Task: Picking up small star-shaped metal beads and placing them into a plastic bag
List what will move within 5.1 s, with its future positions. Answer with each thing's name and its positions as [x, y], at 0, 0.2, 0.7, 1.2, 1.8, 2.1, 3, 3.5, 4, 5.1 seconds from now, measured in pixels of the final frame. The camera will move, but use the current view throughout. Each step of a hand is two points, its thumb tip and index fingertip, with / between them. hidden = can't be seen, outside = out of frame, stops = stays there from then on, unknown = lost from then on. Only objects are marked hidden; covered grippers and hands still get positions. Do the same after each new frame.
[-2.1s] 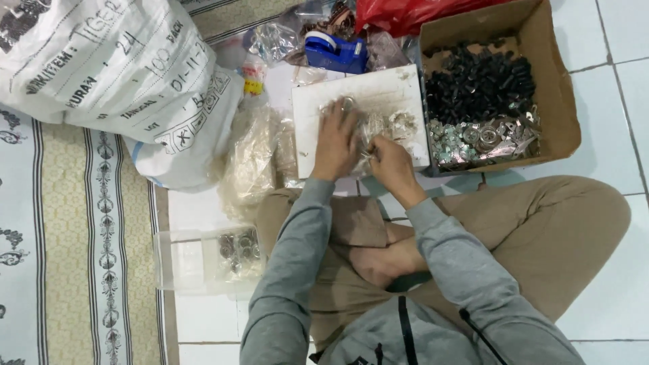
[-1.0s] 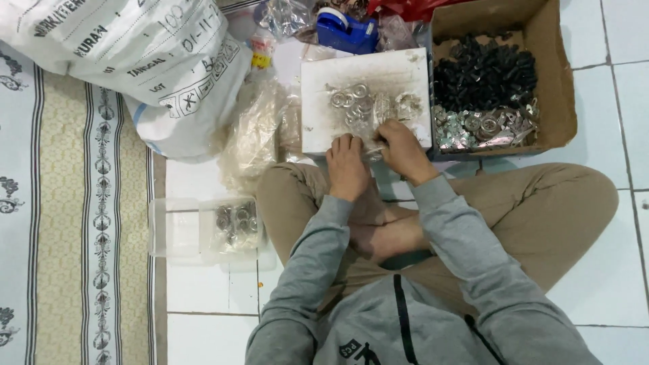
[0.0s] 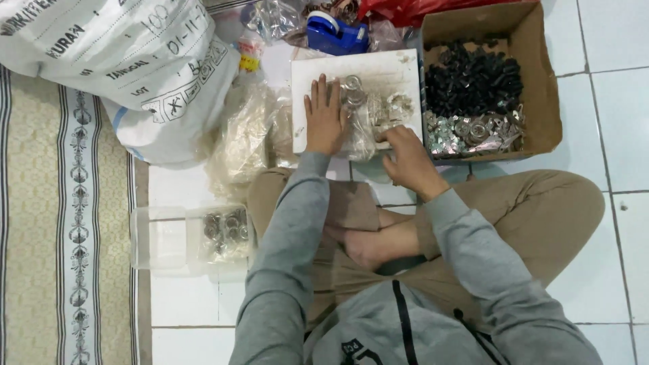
left hand: [347, 113]/[341, 89] [347, 163]/[350, 144] [346, 165]/[345, 164] [353, 170]/[356, 152] [355, 182]/[360, 169] [358, 188]/[356, 166] [341, 155]/[339, 148] [344, 142]/[346, 141] [357, 139]/[353, 113] [366, 136]/[357, 105]
right hand: [386, 160]/[377, 148] [383, 164]/[375, 146] [374, 151]/[372, 148] [381, 165]/[368, 156] [377, 165]/[375, 163] [374, 172]/[366, 167] [366, 164]/[372, 143] [373, 134]/[371, 132] [365, 125]/[367, 116] [341, 137]/[358, 99]

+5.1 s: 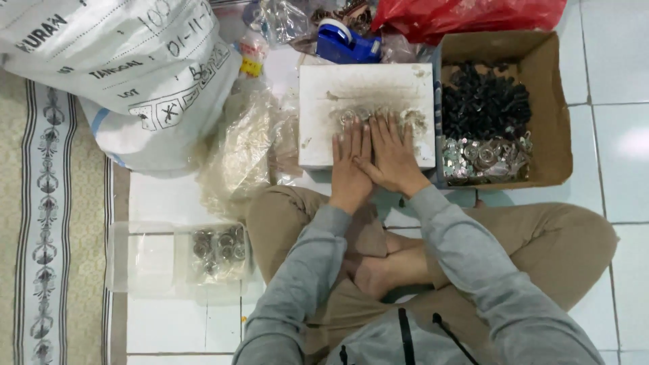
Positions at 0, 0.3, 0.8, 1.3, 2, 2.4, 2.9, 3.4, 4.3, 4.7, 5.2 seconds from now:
piece of clear tape: hidden hidden hidden hidden [380, 36] [380, 42] [368, 121] hidden hidden hidden hidden
left hand: [377, 158]/[369, 126] [398, 174]/[374, 140] [399, 165]/[381, 135] [398, 166]/[379, 133] [399, 166]/[376, 133] [397, 163]/[377, 134] [401, 171]/[378, 139] [384, 180]/[364, 140] [356, 138]/[359, 141] [336, 115]/[348, 123] [355, 125]/[360, 125]
right hand: [353, 159]/[370, 119] [394, 82]/[398, 72] [363, 38]/[364, 40] [365, 32]/[366, 36] [383, 43]/[378, 34] [386, 45]/[383, 42] [368, 129]/[369, 113] [362, 126]/[371, 116] [388, 137]/[374, 101] [372, 119]/[375, 102] [375, 117]/[379, 97]

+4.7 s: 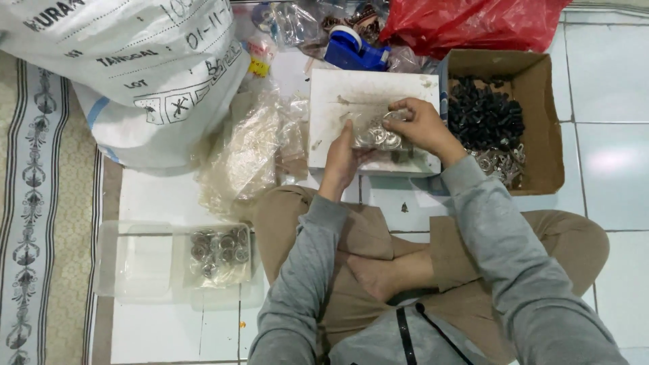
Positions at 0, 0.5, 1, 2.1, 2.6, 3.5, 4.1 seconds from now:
clear plastic bag of round metal pieces: [378, 132] [381, 128] [378, 132] [328, 148] [204, 254] [210, 248] [210, 248]
left hand: [352, 117]/[358, 126] [368, 128]/[372, 129] [373, 147]/[370, 116] [310, 164]/[308, 165] [204, 283]/[169, 294] [263, 243]/[249, 221] [479, 188]/[488, 171]
right hand: [385, 124]/[389, 107] [389, 122]/[393, 103] [375, 151]/[385, 115] [347, 137]/[346, 138] [209, 233]/[202, 225] [266, 250]/[255, 244] [521, 165]/[514, 148]

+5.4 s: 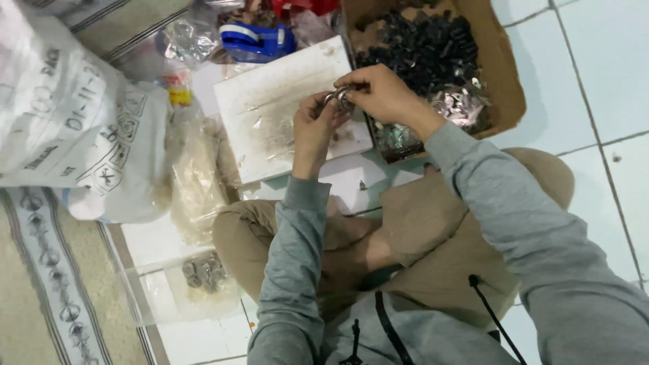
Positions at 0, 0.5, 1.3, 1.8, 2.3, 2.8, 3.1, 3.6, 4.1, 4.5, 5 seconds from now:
bunch of round silver metal pieces: [340, 99] [294, 117] [290, 110] stops
bunch of round silver metal pieces: hidden hidden hidden [426, 94] [427, 88] [417, 102] [412, 90] [403, 80] [409, 97] hidden hidden
left hand: [334, 99]/[336, 95] [285, 135]/[264, 110] [408, 107]/[415, 105] [426, 97]/[427, 93] [431, 86]/[435, 79] [413, 100]/[422, 93] [410, 91]/[418, 81] [402, 80]/[407, 68] [410, 96]/[415, 86] [394, 128]/[408, 123] [392, 125]/[397, 128]
right hand: [346, 92]/[335, 86] [310, 115]/[287, 102] [443, 102]/[430, 95] [455, 86]/[457, 81] [449, 81]/[441, 75] [455, 125]/[449, 116] [441, 125]/[447, 118] [418, 139]/[432, 128] [434, 127]/[446, 128] [439, 110]/[425, 111] [439, 111]/[424, 109]

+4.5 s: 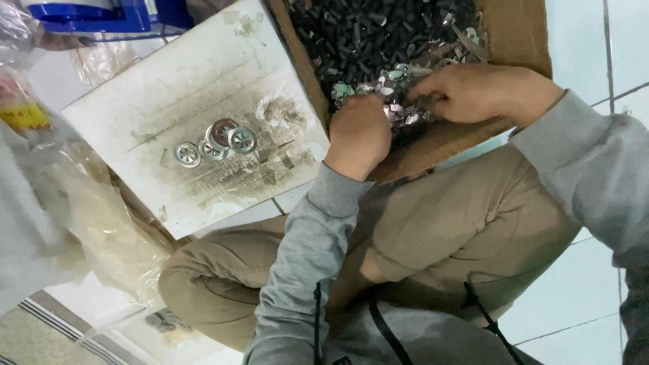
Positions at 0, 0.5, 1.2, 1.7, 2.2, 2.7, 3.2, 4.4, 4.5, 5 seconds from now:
bunch of round silver metal pieces: [216, 143] [216, 143] [216, 143] [216, 143] [213, 138] [211, 132] [216, 127] [220, 118] stops
bunch of round silver metal pieces: hidden hidden [326, 118] [268, 141] [246, 136] [243, 129] [241, 128] [242, 132] [239, 136] [239, 136]
left hand: [369, 128]/[385, 113] [368, 133]/[373, 130] [345, 140]/[341, 127] [252, 188]/[235, 165] [221, 179]/[191, 154] [233, 180]/[198, 150] [244, 183]/[187, 157] [230, 189]/[190, 170] [198, 208]/[145, 201] [151, 256]/[118, 272]
right hand: [429, 104]/[408, 98] [430, 108]/[407, 97] [348, 153]/[341, 132] [266, 174]/[261, 156] [245, 203]/[219, 174] [250, 211]/[224, 177] [257, 211]/[227, 168] [261, 212]/[233, 160] [261, 212]/[236, 158] [264, 193]/[236, 168]

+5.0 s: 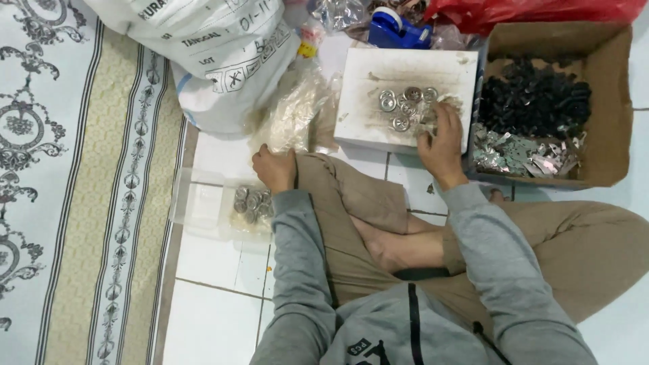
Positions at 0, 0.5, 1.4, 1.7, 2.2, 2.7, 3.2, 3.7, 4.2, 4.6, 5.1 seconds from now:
empty clear plastic bag: [287, 127] [295, 115] [369, 125] [374, 130] [378, 129] [381, 128] [395, 123] [378, 124] [384, 147] [387, 143] [384, 130]
left hand: [291, 151]/[264, 146] [289, 129]/[287, 127] [378, 155]/[350, 133] [388, 166]/[388, 163] [379, 164]/[377, 161] [370, 155]/[372, 158] [397, 167]/[379, 150] [375, 159]/[373, 152] [375, 157]/[373, 156] [390, 168]/[378, 152] [380, 168]/[378, 147]
right hand: [426, 132]/[431, 102] [426, 133]/[430, 108] [394, 157]/[392, 159] [396, 150]/[402, 166] [406, 158]/[400, 151] [392, 162]/[390, 148] [404, 167]/[415, 126] [400, 159]/[394, 148] [398, 160]/[392, 146] [391, 158]/[404, 140] [408, 142]/[424, 120]

